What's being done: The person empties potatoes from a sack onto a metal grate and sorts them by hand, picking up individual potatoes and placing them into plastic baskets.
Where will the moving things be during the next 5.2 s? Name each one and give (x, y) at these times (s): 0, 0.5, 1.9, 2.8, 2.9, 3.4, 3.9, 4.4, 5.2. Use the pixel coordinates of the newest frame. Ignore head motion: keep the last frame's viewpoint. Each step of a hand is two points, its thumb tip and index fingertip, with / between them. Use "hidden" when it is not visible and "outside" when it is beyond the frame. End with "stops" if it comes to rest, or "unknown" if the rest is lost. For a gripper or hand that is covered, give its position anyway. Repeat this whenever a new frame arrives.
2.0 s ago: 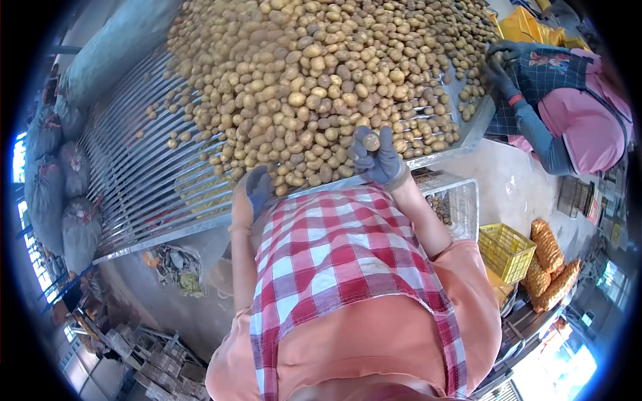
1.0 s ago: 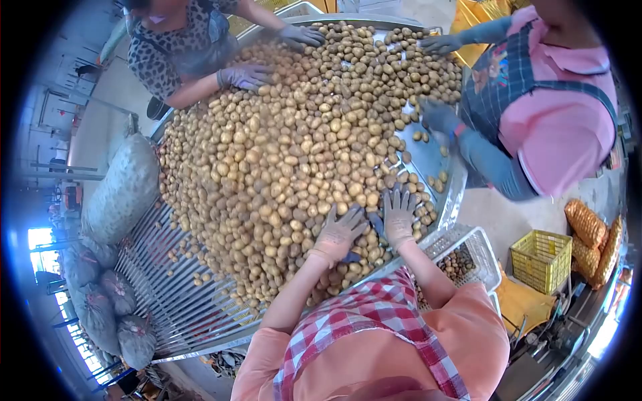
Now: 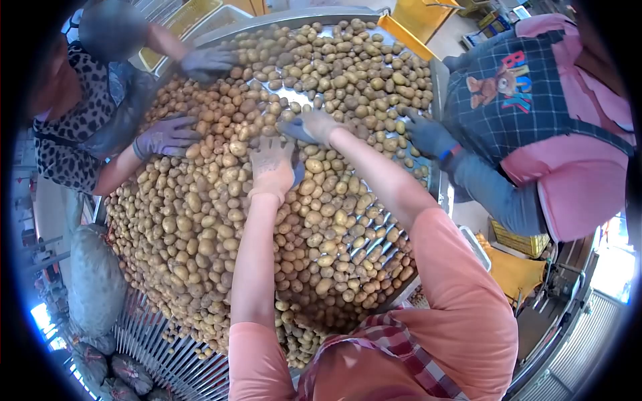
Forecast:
left hand: (298, 161)/(287, 146) (362, 257)/(360, 235) (375, 289)/(372, 266) (359, 313)/(361, 291) (337, 276)/(334, 253) (276, 175)/(261, 141) (305, 227)/(297, 215) (366, 282)/(363, 268) (315, 313)/(314, 298)
right hand: (285, 125)/(297, 124) (373, 249)/(370, 226) (344, 200)/(342, 160) (328, 227)/(336, 196) (328, 207)/(339, 178) (325, 129)/(328, 114) (334, 215)/(333, 204) (299, 129)/(299, 125) (338, 304)/(335, 293)

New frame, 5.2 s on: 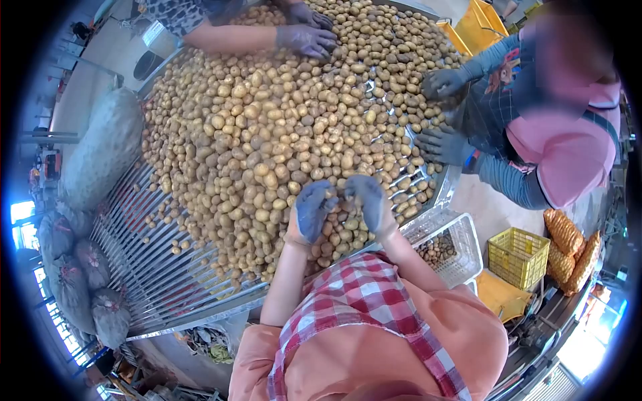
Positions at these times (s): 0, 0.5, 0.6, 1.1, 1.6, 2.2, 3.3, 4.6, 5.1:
small yellow potato: (329, 193) (318, 201) (319, 199) hidden hidden hidden hidden hidden hidden
white plastic scrap: hidden hidden hidden hidden hidden hidden (344, 163) (342, 173) (362, 171)
left hand: (325, 194)/(329, 183) (320, 208)/(319, 188) (321, 208)/(318, 185) (344, 218)/(329, 186) (369, 193)/(372, 175) (317, 118)/(318, 96) (359, 221)/(362, 212) (331, 213)/(329, 201) (368, 209)/(364, 185)
right hand: (349, 194)/(349, 186) (359, 196)/(348, 179) (354, 195)/(347, 176) (419, 237)/(419, 230) (372, 214)/(383, 187) (364, 89)/(377, 82) (371, 176)/(389, 158) (356, 180)/(357, 176) (379, 185)/(367, 188)

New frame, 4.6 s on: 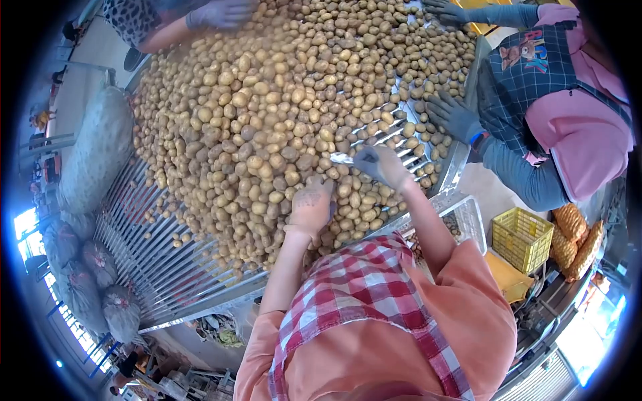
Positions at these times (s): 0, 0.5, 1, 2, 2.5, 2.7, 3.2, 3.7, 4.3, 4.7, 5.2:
white plastic scrap: (342, 158) (363, 158) (431, 263) hidden hidden hidden hidden hidden hidden hidden hidden
round brown potato: hidden hidden hidden hidden (369, 194) (430, 219) hidden hidden hidden hidden hidden
left hand: (331, 204)/(329, 190) (369, 202)/(364, 177) (344, 169)/(344, 155) (349, 154)/(340, 139) (366, 207)/(363, 181) (345, 223)/(346, 190) (375, 164)/(380, 140) (314, 147)/(307, 128) (363, 188)/(364, 167) (361, 217)/(363, 203) (195, 139)/(188, 129)
right hand: (357, 168)/(358, 162) (381, 174)/(369, 177) (454, 258)/(461, 250) (376, 179)/(378, 170) (372, 181)/(363, 168) (428, 221)/(428, 217) (373, 203)/(389, 176) (342, 89)/(355, 70) (258, 89)/(269, 90) (359, 158)/(365, 152) (363, 133)/(380, 109)

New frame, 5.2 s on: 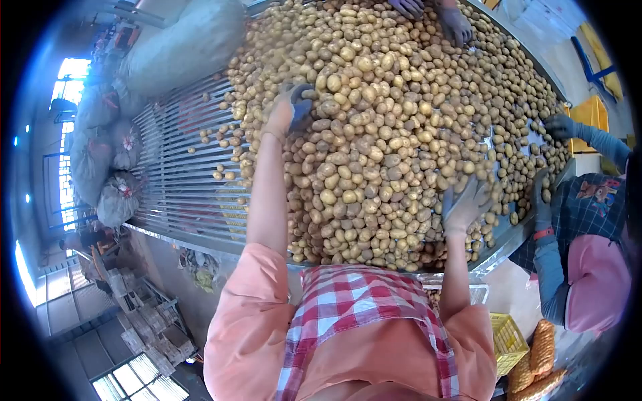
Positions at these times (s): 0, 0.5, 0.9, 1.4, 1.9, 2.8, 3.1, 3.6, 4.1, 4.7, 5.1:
oval brown potato: (309, 94) (331, 166) (351, 223) (359, 230) (367, 237) hidden hidden hidden hidden hidden hidden
left hand: (304, 98)/(301, 85) (332, 178)/(326, 153) (358, 231)/(353, 215) (366, 248)/(357, 246) (377, 250)/(367, 237) (368, 234)/(362, 244) (404, 267)/(416, 236) (397, 255)/(408, 227) (396, 234)/(403, 210) (433, 181)/(438, 165) (411, 147)/(413, 125)
right hand: (448, 187)/(472, 175) (396, 181)/(401, 151) (361, 234)/(347, 205) (363, 248)/(368, 234) (377, 243)/(377, 232) (397, 217)/(376, 215) (420, 243)/(414, 232) (450, 319)/(459, 322) (433, 203)/(458, 194) (469, 85)/(491, 85) (419, 138)/(424, 117)

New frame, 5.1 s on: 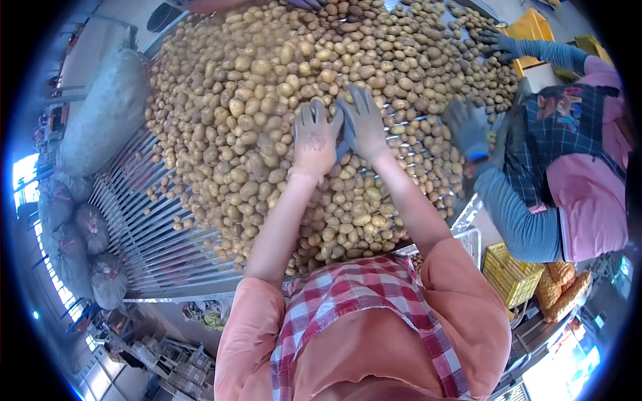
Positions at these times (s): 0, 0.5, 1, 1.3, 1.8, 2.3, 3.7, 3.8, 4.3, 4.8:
left hand: (338, 132)/(333, 109) (386, 227)/(397, 206) (367, 220)/(368, 191) (371, 219)/(371, 190) (350, 236)/(354, 214) (346, 241)/(354, 216) (348, 202)/(353, 186) (343, 207)/(346, 188) (216, 124)/(212, 116) (369, 167)/(368, 146)
right hand: (345, 118)/(343, 95) (403, 198)/(421, 180) (408, 90)/(421, 87) (439, 150)/(436, 142) (439, 260)/(454, 251) (369, 145)/(394, 123) (378, 199)/(396, 171) (378, 178)/(396, 152) (216, 98)/(221, 90) (344, 103)/(348, 104)

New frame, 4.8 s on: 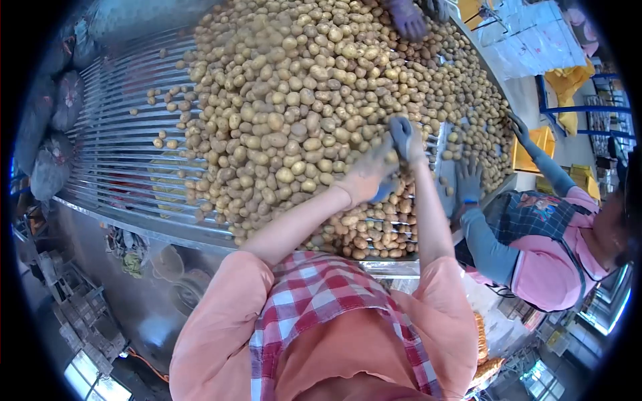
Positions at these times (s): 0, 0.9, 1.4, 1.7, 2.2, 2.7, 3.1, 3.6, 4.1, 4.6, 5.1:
left hand: (386, 178)/(395, 161) (272, 61)/(257, 51) (326, 144)/(327, 111) (299, 123)/(289, 95) (337, 173)/(338, 147) (337, 214)/(348, 188) (356, 206)/(373, 192) (344, 232)/(366, 217) (372, 216)/(392, 205) (312, 228)/(333, 212) (357, 210)/(375, 202)
right hand: (391, 119)/(389, 122) (385, 159)/(412, 144) (355, 160)/(356, 144) (371, 193)/(364, 189) (398, 315)/(398, 320) (361, 205)/(388, 189) (404, 154)/(428, 145) (365, 223)/(383, 205) (381, 211)/(400, 191) (429, 166)/(446, 160) (388, 173)/(404, 157)

